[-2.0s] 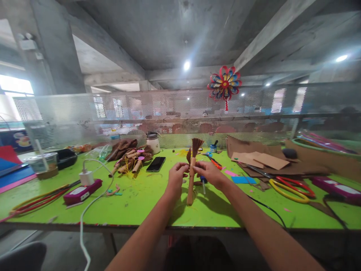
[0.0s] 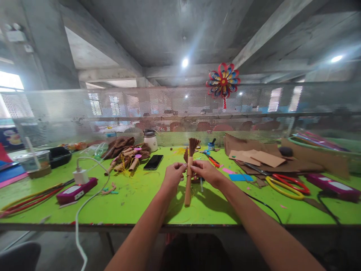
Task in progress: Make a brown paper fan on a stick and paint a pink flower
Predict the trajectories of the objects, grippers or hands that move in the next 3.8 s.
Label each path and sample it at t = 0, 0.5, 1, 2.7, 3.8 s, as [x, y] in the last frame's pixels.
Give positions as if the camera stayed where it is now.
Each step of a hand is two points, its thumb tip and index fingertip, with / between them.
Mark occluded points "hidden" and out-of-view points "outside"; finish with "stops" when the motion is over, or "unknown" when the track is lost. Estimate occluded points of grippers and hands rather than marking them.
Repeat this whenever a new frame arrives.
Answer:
brown paper fan on a stick: [189, 173] [190, 172] [190, 173] hidden [180, 166]
blue hot glue gun: [201, 179] [201, 179] [201, 179] [201, 179] [211, 172]
right hand: [188, 168]/[187, 169] [189, 167]/[187, 168] [189, 168]/[187, 169] [200, 158]/[198, 162] [213, 176]/[214, 174]

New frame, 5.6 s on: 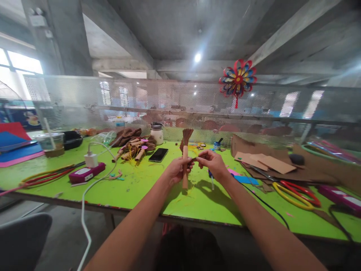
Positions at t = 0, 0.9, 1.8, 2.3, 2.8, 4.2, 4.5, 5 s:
brown paper fan on a stick: hidden [188, 163] [178, 157] [180, 156] hidden [191, 160] stops
blue hot glue gun: [212, 173] [212, 173] [213, 169] [226, 150] [216, 153] [218, 154] stops
small brown folded paper piece: [193, 160] [199, 162] [190, 153] [194, 156] hidden [207, 168] stops
right hand: [196, 159]/[200, 157] [203, 159]/[204, 157] [214, 172]/[216, 171] [222, 155]/[219, 155] [214, 156]/[210, 164] [219, 158]/[214, 166] [219, 158]/[215, 166] [220, 156]/[216, 164]

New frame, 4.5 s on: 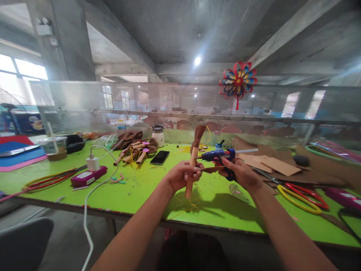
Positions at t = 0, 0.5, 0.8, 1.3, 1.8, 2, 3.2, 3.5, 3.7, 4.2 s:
brown paper fan on a stick: [193, 162] [193, 162] [193, 162] [193, 162] [193, 162] [193, 162] [181, 154] [179, 153] [181, 151] [184, 155]
blue hot glue gun: [221, 156] [221, 154] [221, 154] [220, 156] [221, 155] [221, 155] [213, 167] [210, 174] stops
small brown folded paper piece: [209, 170] [210, 169] [210, 169] [210, 170] [210, 170] [210, 170] [197, 153] [195, 151] [195, 151] [200, 154]
left hand: [198, 171]/[201, 169] [198, 171]/[202, 168] [198, 171]/[202, 169] [199, 171]/[202, 168] [199, 172]/[202, 168] [199, 171]/[201, 168] [189, 159]/[190, 156] [189, 157]/[187, 155] [192, 158]/[189, 156] [193, 161]/[193, 158]
right hand: [222, 160]/[218, 169] [222, 159]/[218, 166] [223, 159]/[219, 165] [221, 160]/[217, 169] [222, 159]/[219, 167] [221, 159]/[219, 169] [212, 173]/[213, 171] [216, 177]/[213, 174] [201, 157]/[201, 161] [202, 160]/[199, 152]

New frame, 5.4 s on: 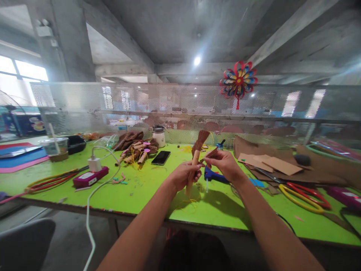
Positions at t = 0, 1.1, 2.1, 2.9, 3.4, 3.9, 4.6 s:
left hand: [203, 168]/[202, 168] [207, 172]/[205, 167] [205, 167]/[203, 163] [205, 165]/[204, 162] [204, 163]/[204, 162] [202, 162]/[201, 161] [200, 162]/[199, 159]

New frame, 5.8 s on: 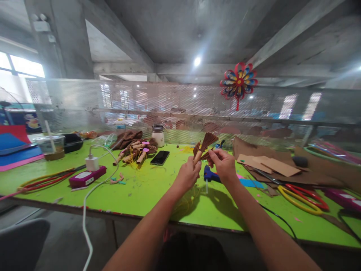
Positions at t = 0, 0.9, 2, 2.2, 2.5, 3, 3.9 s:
brown paper fan on a stick: [196, 160] [195, 159] [193, 156] [193, 156] [192, 157] [192, 157] [188, 155]
small brown folded paper piece: [206, 155] [204, 154] [202, 150] [202, 150] [201, 150] [201, 148] [194, 143]
left hand: [200, 163]/[200, 162] [198, 161]/[199, 161] [195, 159]/[195, 160] [195, 159]/[195, 161] [195, 159]/[195, 158] [196, 161]/[192, 153] [195, 157]/[192, 158]
right hand: [208, 151]/[209, 156] [207, 151]/[208, 156] [207, 152]/[205, 160] [207, 152]/[204, 160] [206, 153]/[203, 161] [204, 154]/[202, 162] [206, 152]/[206, 160]

